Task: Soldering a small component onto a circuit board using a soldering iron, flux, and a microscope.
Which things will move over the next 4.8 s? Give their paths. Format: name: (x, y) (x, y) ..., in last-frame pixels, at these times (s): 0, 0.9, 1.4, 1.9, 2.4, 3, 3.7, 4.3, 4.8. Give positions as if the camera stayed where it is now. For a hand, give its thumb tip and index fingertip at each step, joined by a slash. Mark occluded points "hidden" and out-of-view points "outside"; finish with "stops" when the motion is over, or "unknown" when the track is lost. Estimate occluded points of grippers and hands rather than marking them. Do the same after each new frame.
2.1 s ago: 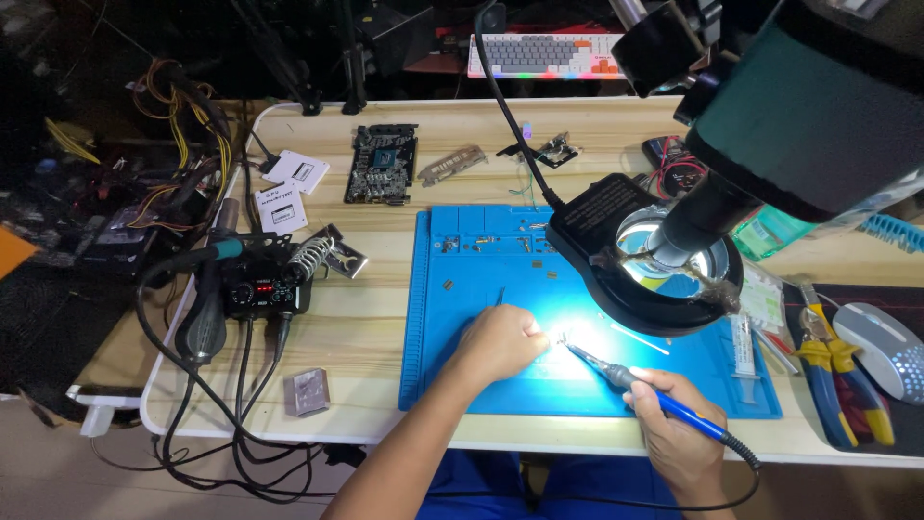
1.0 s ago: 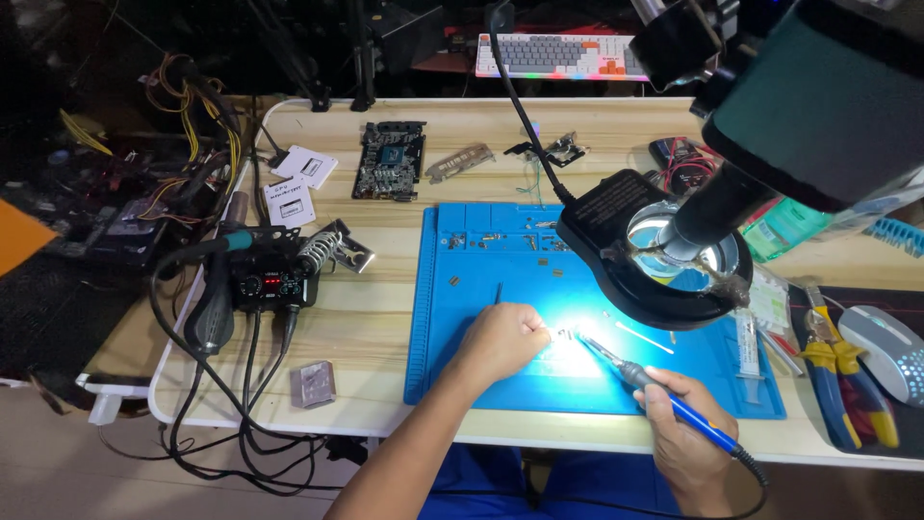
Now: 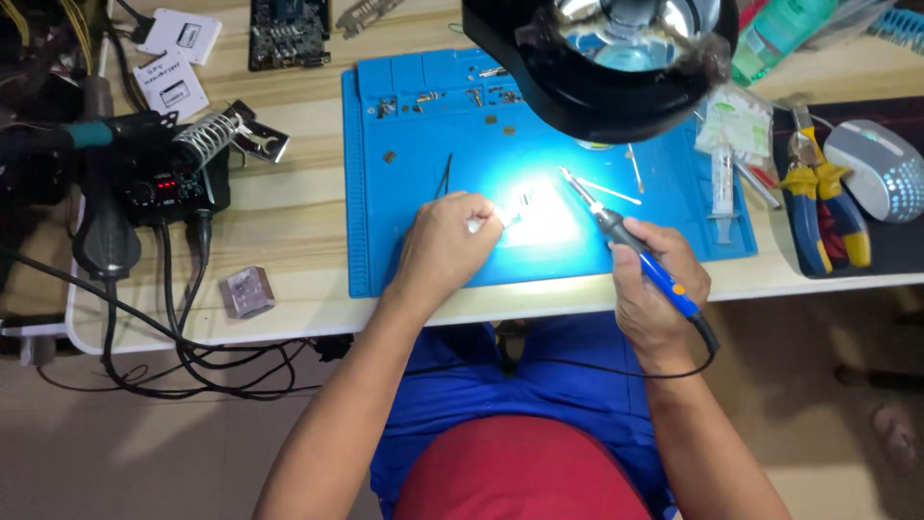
blue soldering iron: (632, 248) (500, 296) (222, 362) (162, 240) (165, 184) (167, 192) (170, 202) stops
yellow and blue cutting pliers: (817, 185) (817, 185) (817, 185) (817, 185) (817, 185) (792, 180) (862, 197) (610, 290) (556, 293)
white spool of desoldering wick: (475, 224) (448, 243) (448, 243) (448, 243) (448, 243) (448, 243) hidden hidden hidden
left hand: (493, 220)/(491, 229) (497, 332)/(494, 325) (227, 432)/(195, 384) (144, 280)/(146, 257) (138, 207)/(133, 199) unknown
right hand: (622, 237)/(630, 225) (510, 334)/(492, 285) (500, 366)/(479, 324) (589, 307)/(575, 275) (567, 298)/(548, 270) (753, 212)/(774, 191) (849, 220)/(876, 209) (599, 327)/(616, 320) (560, 338)/(545, 307)

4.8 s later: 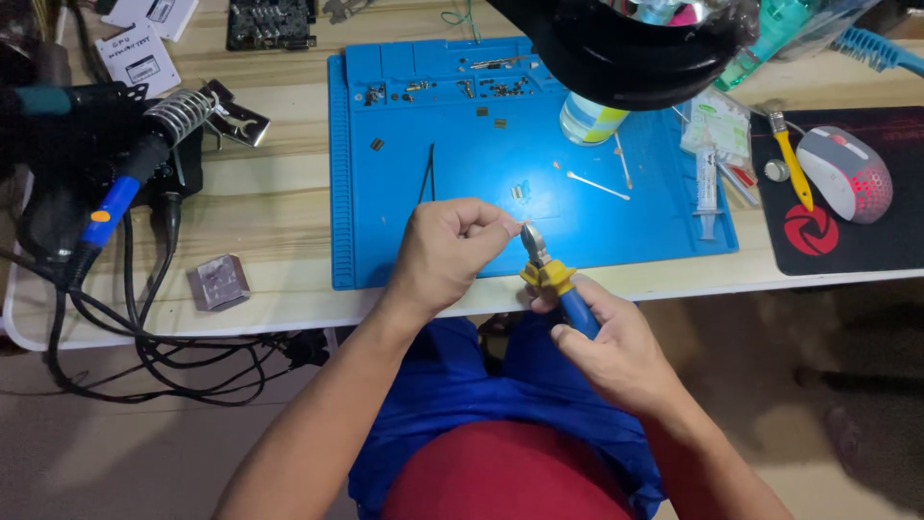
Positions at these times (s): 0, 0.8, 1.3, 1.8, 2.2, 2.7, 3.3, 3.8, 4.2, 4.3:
yellow and blue cutting pliers: (553, 280) (552, 284) (553, 283) (548, 263) (561, 258) (572, 245) (561, 234) (688, 222) stops
white spool of desoldering wick: hidden hidden hidden hidden hidden (450, 193) (426, 178) (405, 164) stops
left hand: (504, 233)/(514, 232) (505, 239)/(516, 237) (503, 242)/(514, 238) (499, 232)/(504, 235) (463, 207)/(474, 209) (440, 173)/(466, 174) (450, 188)/(457, 173) (446, 209)/(446, 206) (435, 289)/(435, 275) (430, 296)/(430, 282)
right hand: (548, 331)/(533, 300) (550, 333)/(535, 310) (553, 333)/(546, 323) (562, 304)/(564, 291) (602, 287)/(557, 283) (592, 285)/(577, 277) (573, 263)/(576, 251) (674, 263)/(695, 244) (655, 249)/(691, 236) (657, 248)/(693, 238)

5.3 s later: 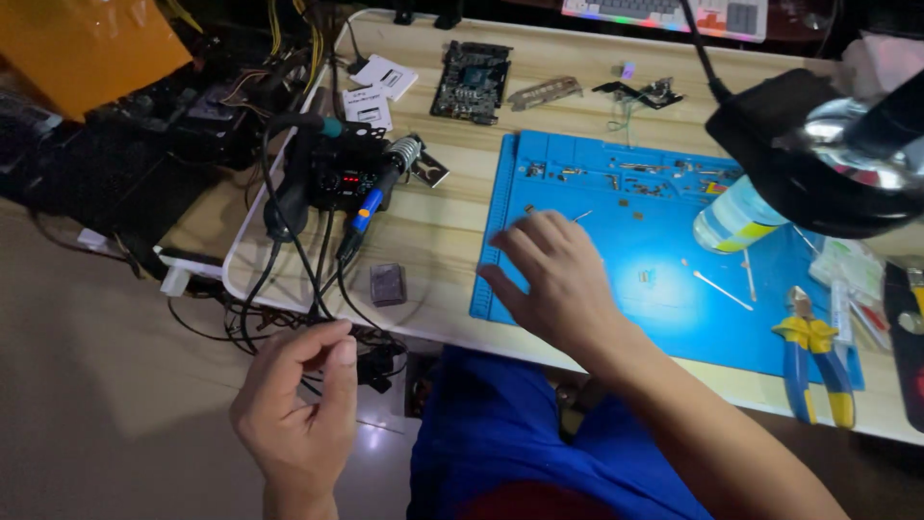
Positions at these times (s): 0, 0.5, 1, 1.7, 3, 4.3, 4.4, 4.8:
blue soldering iron: (381, 188) (357, 214) (739, 357) (770, 346) (761, 346) stops
black tweezers: (627, 236) (627, 236) (627, 236) hidden hidden (673, 234) (690, 230) (706, 241)
left hand: (350, 349)/(342, 329) (266, 395)/(254, 373) (531, 314)/(532, 300) (607, 246)/(601, 245) (601, 243)/(591, 244) (595, 271)/(588, 274) (612, 266)/(602, 265) (653, 261)/(635, 257)
right hand: (485, 269)/(494, 241) (366, 218)/(357, 190) (734, 367)/(757, 345) (758, 336)/(765, 319) (753, 336)/(756, 325) (748, 339)/(753, 328) stops

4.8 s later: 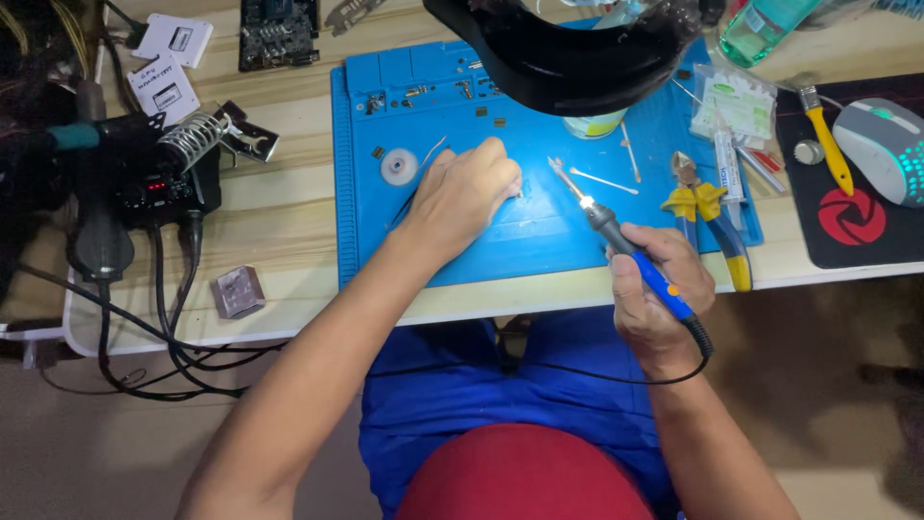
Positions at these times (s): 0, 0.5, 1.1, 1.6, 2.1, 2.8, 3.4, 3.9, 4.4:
black tweezers: (404, 207) (404, 207) (404, 207) (404, 207) (404, 207) (404, 207) (420, 179) (432, 159) (464, 104)
left hand: (521, 187)/(503, 187) (517, 192)/(505, 191) (505, 188)/(513, 183) (491, 202)/(511, 191) (492, 204)/(511, 198) (500, 203)/(514, 193) (452, 184)/(448, 172) (446, 186)/(446, 176) (472, 163)/(474, 146)

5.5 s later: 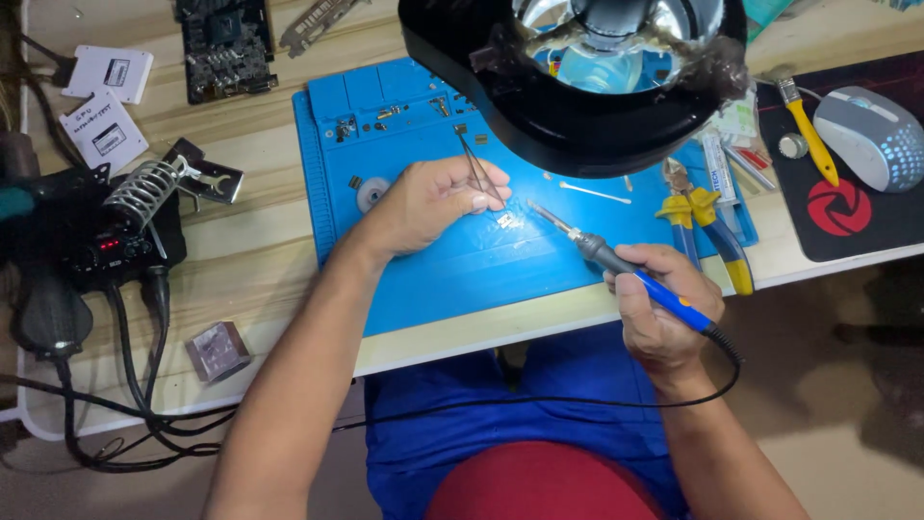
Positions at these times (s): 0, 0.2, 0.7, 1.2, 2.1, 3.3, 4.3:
blue soldering iron: (628, 270) (622, 270) (625, 265) (607, 263) (601, 242) stops
black tweezers: (478, 169) (478, 169) (472, 180) (476, 203) stops
left hand: (488, 198)/(503, 182) (491, 199)/(504, 189) (492, 211)/(497, 204) (492, 216)/(493, 211) (488, 218)/(487, 214) (486, 219)/(480, 227) (485, 219)/(478, 227)
right hand: (620, 267)/(621, 254) (613, 269)/(611, 256) (603, 264)/(610, 238) (592, 257)/(594, 241) (585, 238)/(585, 226) stops

